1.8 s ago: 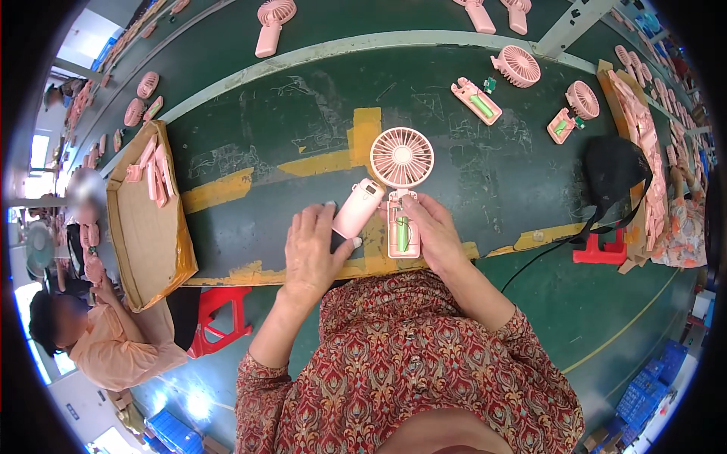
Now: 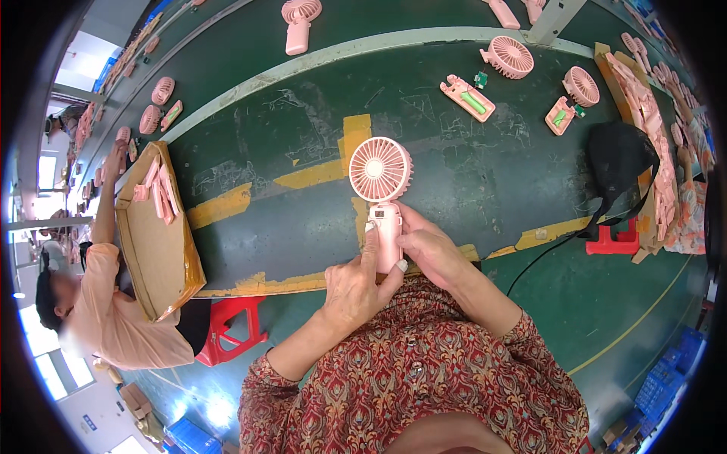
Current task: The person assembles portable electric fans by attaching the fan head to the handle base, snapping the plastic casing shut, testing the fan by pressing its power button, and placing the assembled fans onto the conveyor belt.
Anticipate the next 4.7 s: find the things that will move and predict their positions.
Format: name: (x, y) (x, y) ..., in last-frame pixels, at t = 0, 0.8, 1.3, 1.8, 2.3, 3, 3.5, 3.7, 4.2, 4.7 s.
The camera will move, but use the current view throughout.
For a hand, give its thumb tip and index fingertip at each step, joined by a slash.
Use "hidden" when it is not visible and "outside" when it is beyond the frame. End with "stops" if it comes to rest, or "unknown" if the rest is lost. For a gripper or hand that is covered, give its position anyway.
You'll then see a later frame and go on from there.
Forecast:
pink handheld fan: (383, 197) (381, 197) (396, 205) (397, 203) (381, 172) (282, 16) stops
pink handle cover: (385, 236) (386, 234) (387, 243) (388, 239) (379, 213) (283, 33) stops
pink handheld fan: (165, 95) (165, 95) (165, 95) (165, 95) (165, 95) (165, 95) (205, 68) (228, 80) (361, 137) (373, 143)
left hand: (396, 267)/(368, 226) (400, 267)/(374, 226) (402, 258)/(392, 245) (396, 253)/(394, 245) (391, 232)/(397, 232) (270, 57)/(258, 45) (231, 72)/(231, 66) (270, 91)/(269, 78) (414, 226)/(413, 195) (379, 129)/(344, 91)
right hand: (402, 243)/(379, 203) (395, 218)/(386, 201) (397, 230)/(392, 202) (394, 225)/(390, 203) (390, 204)/(382, 187) (395, 173)/(387, 166) (395, 170)/(389, 164) (401, 165)/(395, 159) (446, 190)/(445, 178) (385, 225)/(402, 201)

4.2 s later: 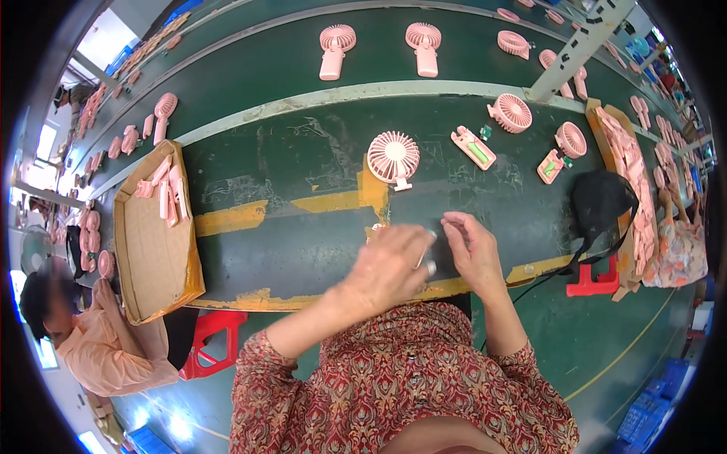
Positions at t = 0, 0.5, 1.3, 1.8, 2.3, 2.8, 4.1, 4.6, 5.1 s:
pink handheld fan: (393, 173) (397, 186) (405, 240) (397, 234) (403, 226) stops
left hand: (422, 256)/(424, 229) (395, 167)/(366, 129) (378, 206)/(393, 198) (377, 220)/(377, 204) (400, 241)/(387, 224) (400, 245)/(392, 245) (388, 250)/(385, 245) (388, 254)/(391, 243) (389, 262)/(401, 244)
right hand: (449, 227)/(449, 216) (390, 256)/(407, 235) (390, 275)/(385, 268) (395, 258)/(388, 252) (403, 246)/(398, 251) (404, 245)/(401, 247) (411, 231)/(395, 240) (411, 234)/(395, 241) (402, 256)/(391, 245)

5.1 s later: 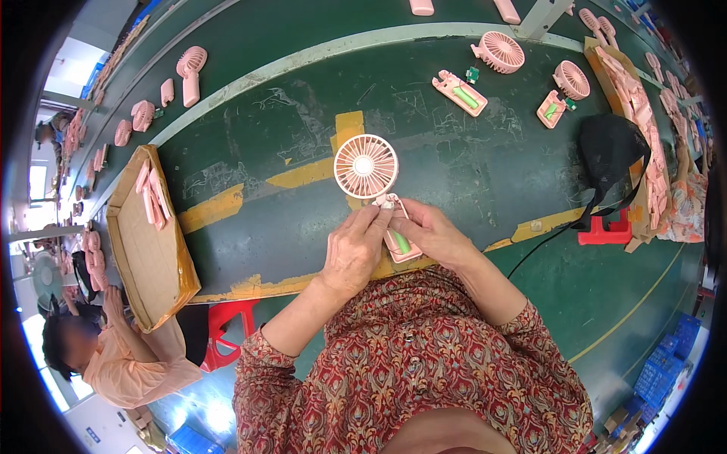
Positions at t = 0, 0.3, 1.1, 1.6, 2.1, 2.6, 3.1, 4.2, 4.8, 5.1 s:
pink handheld fan: (376, 191) (377, 191) (385, 187) (387, 186) (395, 182) (399, 177) (395, 181) (387, 184) stops
pink handle cover: hidden hidden hidden hidden hidden (166, 197) (199, 187) (312, 212) (315, 211) (356, 222)
left hand: (378, 231)/(388, 209) (378, 229)/(392, 208) (382, 228)/(383, 215) (388, 228)/(385, 220) (371, 233)/(370, 219) (175, 199)/(178, 202) (191, 205)/(185, 191) (387, 235)/(388, 223) (324, 230)/(298, 208) (364, 242)/(341, 224)
right hand: (392, 221)/(380, 211) (393, 220)/(381, 210) (397, 198)/(383, 206) (397, 201)/(382, 206) (409, 193)/(396, 196) (404, 189)/(392, 194) (403, 195)/(389, 195) (396, 201)/(381, 201) (389, 218)/(379, 202) (390, 218)/(381, 201)

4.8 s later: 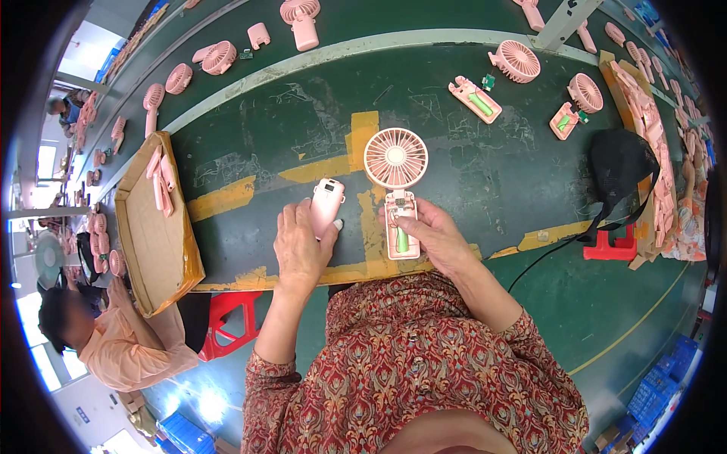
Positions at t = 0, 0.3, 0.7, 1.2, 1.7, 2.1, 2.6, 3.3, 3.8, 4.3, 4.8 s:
pink handheld fan: (399, 185) (400, 184) (395, 185) (390, 188) (390, 193) (405, 189) (435, 201) (368, 137) outside outside outside
pink handle cover: (326, 207) (366, 220) (392, 225) (390, 227) (390, 229) (400, 227) (410, 241) (340, 169) outside (459, 11) (459, 11)
pink handheld fan: (223, 56) (223, 56) (223, 56) (223, 56) (223, 56) (223, 56) (223, 56) (223, 56) (223, 56) (223, 56) outside
left hand: (333, 226)/(309, 202) (373, 240)/(351, 221) (400, 245)/(372, 206) (397, 247)/(370, 212) (402, 255)/(373, 215) (409, 249)/(384, 220) (418, 263)/(403, 238) (337, 179)/(345, 181) (340, 13)/(329, 9) (459, 22)/(446, 3) (355, 15)/outside
right hand: (399, 218)/(390, 202) (400, 218)/(393, 201) (407, 210)/(391, 198) (404, 224)/(386, 199) (400, 232)/(386, 202) (405, 217)/(395, 201) (416, 234)/(405, 206) (399, 172)/(392, 167) (394, 149)/(390, 145) (391, 159)/(387, 150) (395, 153)/(390, 147)

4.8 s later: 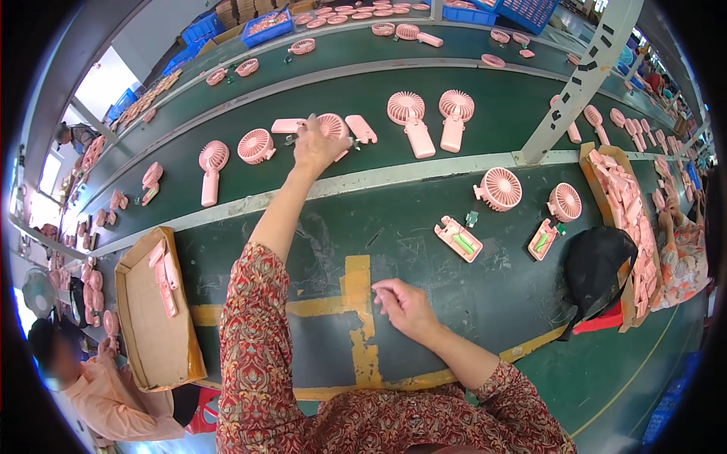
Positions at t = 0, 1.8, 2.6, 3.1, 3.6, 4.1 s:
pink handheld fan: (335, 129) (369, 359) (384, 338) stops
left hand: (353, 142)/(313, 115) (352, 343)/(339, 304) (380, 365)/(377, 349) (386, 366)/(385, 355) (373, 353)/(370, 351) (374, 351)/(373, 349)
right hand: (385, 292)/(380, 285) (388, 361)/(388, 363) (392, 350)/(386, 347) (393, 343)/(383, 340) (404, 333)/(386, 336) (399, 338)/(383, 340)

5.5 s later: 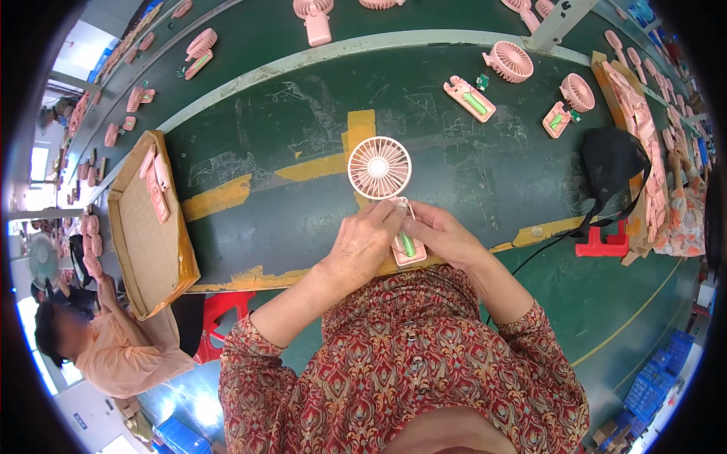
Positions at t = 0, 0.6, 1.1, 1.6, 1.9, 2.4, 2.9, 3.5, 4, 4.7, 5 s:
pink handle cover: hidden hidden (145, 217) (157, 200) (234, 191) (334, 215) (378, 235) (387, 230) (386, 231) (384, 230) (362, 222)
left hand: (388, 231)/(403, 207) (388, 231)/(392, 219) (334, 215)/(337, 200) (167, 210)/(159, 213) (226, 203)/(226, 184) (326, 236)/(311, 213) (384, 259)/(355, 218) (391, 255)/(367, 217) (398, 258)/(370, 219) (396, 257)/(368, 216) (378, 248)/(340, 209)
right hand: (402, 218)/(388, 212) (402, 205)/(388, 210) (408, 204)/(396, 205) (405, 203)/(390, 203) (404, 200)/(387, 202) (385, 203)/(373, 203) (399, 206)/(385, 198) (398, 231)/(382, 196) (399, 237)/(380, 199) (402, 230)/(383, 198) (407, 213)/(387, 198)

